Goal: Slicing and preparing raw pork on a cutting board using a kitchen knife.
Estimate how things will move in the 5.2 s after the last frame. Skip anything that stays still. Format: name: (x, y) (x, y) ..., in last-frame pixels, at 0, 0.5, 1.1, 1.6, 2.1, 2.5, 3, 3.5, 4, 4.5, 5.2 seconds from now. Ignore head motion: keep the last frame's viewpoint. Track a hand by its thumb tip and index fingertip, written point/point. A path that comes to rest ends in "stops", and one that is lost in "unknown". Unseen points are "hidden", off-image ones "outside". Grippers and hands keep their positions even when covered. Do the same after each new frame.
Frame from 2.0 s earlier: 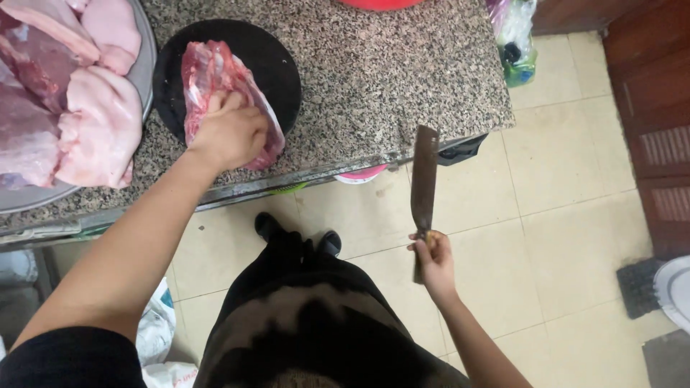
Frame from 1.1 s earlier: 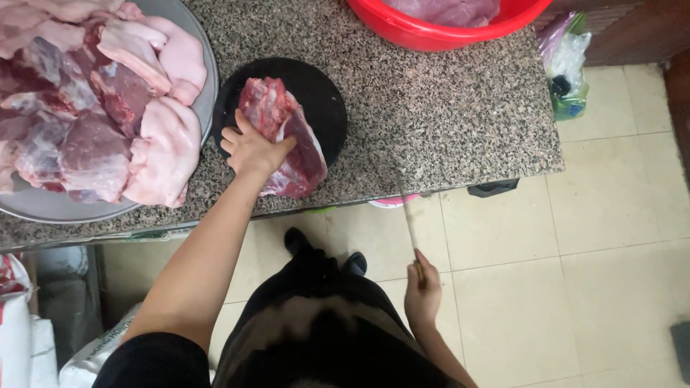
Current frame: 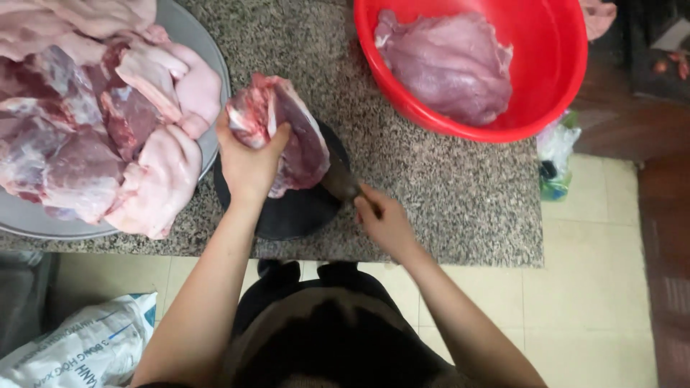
large kitchen knife with wooden handle: (341, 181) (396, 138) (348, 126) (348, 142) (363, 194) (380, 218) (392, 148) (353, 152) (347, 155) (303, 109) (339, 166)
red slab of raw pork with white fat edge: (280, 135) (315, 139) (309, 139) (301, 140) (302, 142) (305, 144) (309, 145) (304, 146) (301, 147) (295, 148) (305, 151)
left hand: (286, 128)/(224, 105) (311, 155)/(320, 117) (329, 166)/(336, 145) (334, 167)/(340, 151) (338, 171)/(332, 157) (334, 163)/(327, 155) (327, 150)/(316, 136) (313, 143)/(298, 137) stops
right hand: (359, 198)/(355, 181) (413, 176)/(416, 164) (372, 169)/(374, 142) (368, 188)/(369, 160) (386, 233)/(384, 206) (416, 261)/(408, 233) (410, 216)/(418, 181) (380, 208)/(384, 173) (376, 207)/(375, 174) (332, 156)/(331, 129) (363, 212)/(360, 181)

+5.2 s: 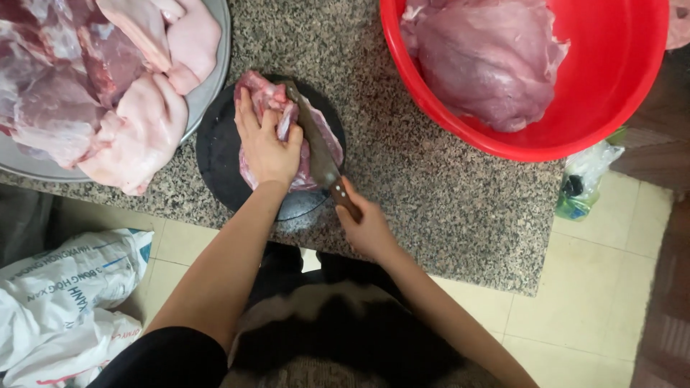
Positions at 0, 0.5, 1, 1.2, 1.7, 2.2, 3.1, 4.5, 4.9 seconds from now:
large kitchen knife with wooden handle: (321, 157) (347, 210) (388, 201) (356, 168) (317, 147) (304, 223) (322, 154) (326, 125) (305, 124)
left hand: (296, 127)/(281, 116) (292, 130)/(279, 125) (307, 165)/(305, 148) (300, 160)/(291, 125) (303, 157)/(290, 127) (296, 138)/(288, 122) (289, 130)/(268, 128) (255, 92)/(243, 82) (264, 95)/(250, 97)
right hand: (336, 212)/(342, 177) (377, 265)/(377, 229) (402, 270)/(413, 236) (366, 243)/(380, 210) (313, 218)/(331, 190) (303, 285)/(320, 257) (306, 222)/(332, 196) (341, 193)/(355, 162) (318, 186)/(328, 157)

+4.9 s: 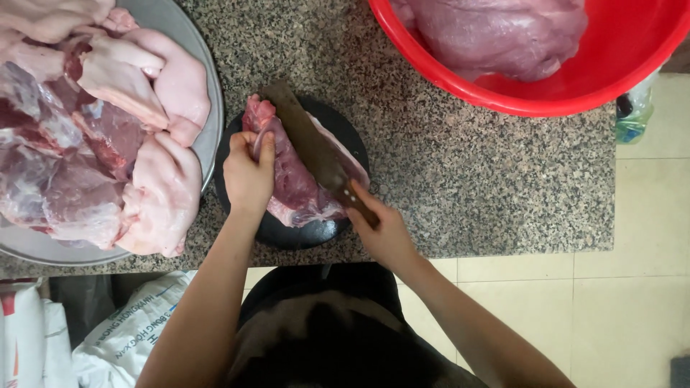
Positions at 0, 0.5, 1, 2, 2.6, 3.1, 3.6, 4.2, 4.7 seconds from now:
large kitchen knife with wooden handle: (318, 154) (313, 158) (380, 193) (336, 203) (363, 266) (316, 176) (307, 188) (296, 187) (314, 247)
red slab of raw pork with white fat edge: (301, 165) (301, 166) (303, 175) (313, 176) (304, 177) (300, 179) (302, 162) (293, 165) (288, 166)
left hand: (270, 137)/(257, 142) (263, 144)/(251, 149) (292, 192)/(307, 183) (307, 168)/(304, 161) (285, 182)/(302, 176) (285, 190)/(258, 166) (289, 179)/(264, 170) (277, 177)/(254, 167) (251, 192)/(232, 173)
right hand: (348, 215)/(351, 181) (343, 215)/(341, 180) (408, 262)/(414, 227) (354, 266)/(360, 232) (394, 330)/(396, 298) (326, 242)/(341, 211) (319, 257)/(334, 226) (302, 251)/(316, 221) (336, 314)/(345, 280)

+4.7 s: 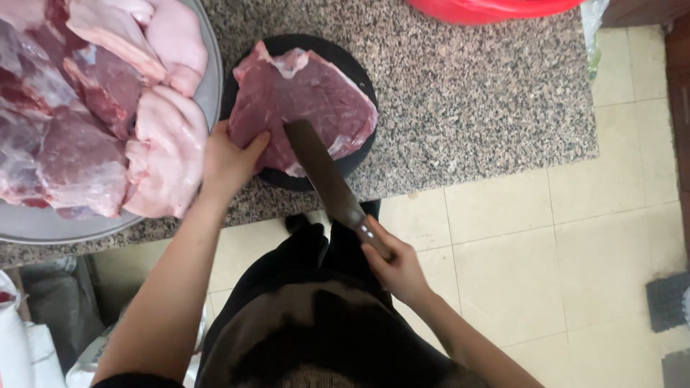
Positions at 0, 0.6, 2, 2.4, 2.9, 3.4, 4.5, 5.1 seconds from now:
large kitchen knife with wooden handle: (333, 189) (321, 118) (310, 135) (322, 116) (286, 99) (250, 59) (336, 172) (407, 112)
red slab of raw pork with white fat edge: (300, 109) (307, 111) (303, 111) (296, 112) (298, 105) (296, 106) (288, 101) (285, 115)
left hand: (266, 136)/(241, 123) (275, 76)/(239, 68) (240, 80)/(225, 79) (245, 74)/(219, 82) (240, 67)/(227, 72) (227, 75)/(209, 70) (267, 143)/(259, 127) (275, 83)/(255, 38)
right hand: (366, 250)/(368, 218) (342, 187)/(350, 152) (342, 201)/(347, 166) (348, 184)/(352, 147) (321, 163)/(323, 124) (287, 117)/(285, 80) (375, 227)/(375, 196) (435, 184)/(448, 150)

